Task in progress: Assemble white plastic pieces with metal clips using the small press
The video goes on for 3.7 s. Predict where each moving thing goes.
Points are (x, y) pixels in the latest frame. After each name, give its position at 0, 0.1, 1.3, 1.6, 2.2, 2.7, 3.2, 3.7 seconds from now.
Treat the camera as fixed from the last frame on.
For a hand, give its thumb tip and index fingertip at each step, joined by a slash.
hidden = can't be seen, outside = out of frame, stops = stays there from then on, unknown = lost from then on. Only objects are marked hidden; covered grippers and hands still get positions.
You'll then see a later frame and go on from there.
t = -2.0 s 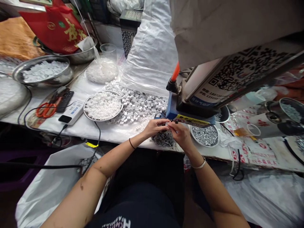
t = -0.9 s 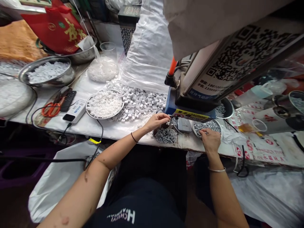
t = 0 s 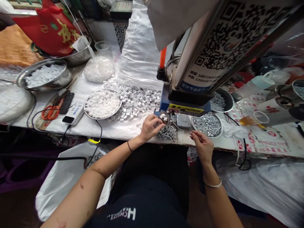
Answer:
white plastic piece: hidden hidden hidden hidden hidden hidden (146, 115) (162, 130)
small metal clip: (192, 133) (189, 133) (178, 141) (175, 141) (167, 132) (169, 132) (167, 134) (163, 130)
left hand: (166, 125)/(163, 121) (166, 129)/(164, 126) (168, 137)/(167, 135) (167, 134)/(167, 134) (167, 132)/(167, 133) (144, 115)/(145, 113) (146, 118)/(147, 115) (162, 129)/(164, 125)
right hand: (192, 134)/(192, 131) (190, 135)/(190, 132) (179, 143)/(179, 140) (178, 142)/(177, 139) (169, 133)/(169, 131) (171, 135)/(170, 132) (169, 136)/(169, 134) (166, 130)/(163, 128)

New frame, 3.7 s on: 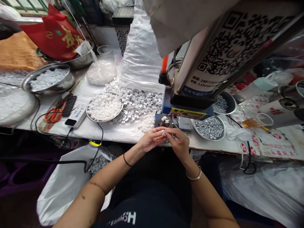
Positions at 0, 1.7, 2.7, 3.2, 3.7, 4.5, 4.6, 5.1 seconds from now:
white plastic piece: (164, 133) (166, 119) (169, 115) (169, 117) hidden hidden hidden hidden
small metal clip: hidden hidden hidden hidden hidden (189, 134) (185, 134) (169, 133)
left hand: (163, 132)/(165, 128) (166, 120)/(168, 118) (169, 118)/(169, 115) (167, 120)/(168, 118) (169, 122)/(172, 117) (168, 137)/(167, 137) (167, 135)/(168, 136) (168, 134)/(170, 133)
right hand: (167, 134)/(165, 132) (169, 122)/(165, 122) (177, 123)/(174, 119) (168, 120)/(165, 120) (203, 129)/(203, 130) (191, 135)/(192, 131) (186, 138)/(186, 132) (171, 133)/(168, 133)

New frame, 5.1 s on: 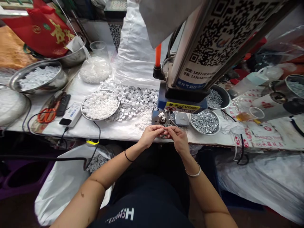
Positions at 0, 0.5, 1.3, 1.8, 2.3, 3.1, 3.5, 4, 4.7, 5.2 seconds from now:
white plastic piece: hidden hidden (146, 113) (163, 128) (162, 130) (165, 114) (163, 115) (165, 116) (166, 113) (167, 118)
left hand: (165, 129)/(167, 129) (165, 130)/(166, 123) (146, 114)/(147, 113) (162, 129)/(164, 119) (162, 133)/(161, 121) (162, 114)/(165, 113) (165, 120)/(166, 113) (167, 119)/(167, 116) (166, 111)/(164, 109) (166, 118)/(167, 118)
right hand: (168, 128)/(165, 128) (165, 129)/(163, 130) (168, 132)/(168, 130) (167, 127)/(165, 126) (164, 132)/(161, 129) (166, 115)/(165, 115) (166, 118)/(162, 117) (183, 128)/(177, 119) (167, 115)/(166, 114) (166, 123)/(166, 122)

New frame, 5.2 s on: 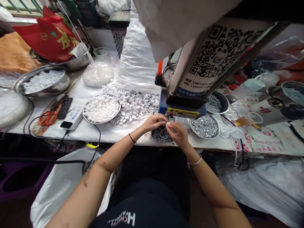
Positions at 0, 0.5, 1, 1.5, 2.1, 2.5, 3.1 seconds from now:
small metal clip: hidden hidden (201, 129) (166, 133) (164, 136) (169, 138) (183, 149)
left hand: (166, 123)/(167, 123) (163, 134)/(160, 134) (168, 136)/(166, 137) (166, 135)/(167, 136) (164, 136)/(165, 137) (141, 118)/(140, 119) (157, 131)/(158, 129)
right hand: (167, 127)/(166, 127) (202, 129)/(204, 131) (202, 129)/(203, 130) (171, 133)/(171, 133) (164, 138)/(163, 136) (173, 140)/(174, 138) (183, 145)/(182, 140)

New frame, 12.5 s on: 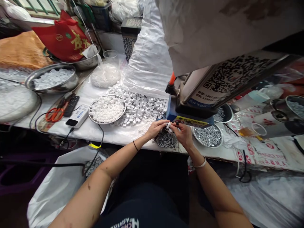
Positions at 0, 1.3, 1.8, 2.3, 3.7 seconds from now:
left hand: (167, 124)/(169, 122) (173, 130)/(174, 128) unknown
right hand: (171, 125)/(170, 126) (172, 133)/(172, 132) (176, 133)/(174, 132) (201, 135)/(200, 137) (170, 142)/(169, 140)

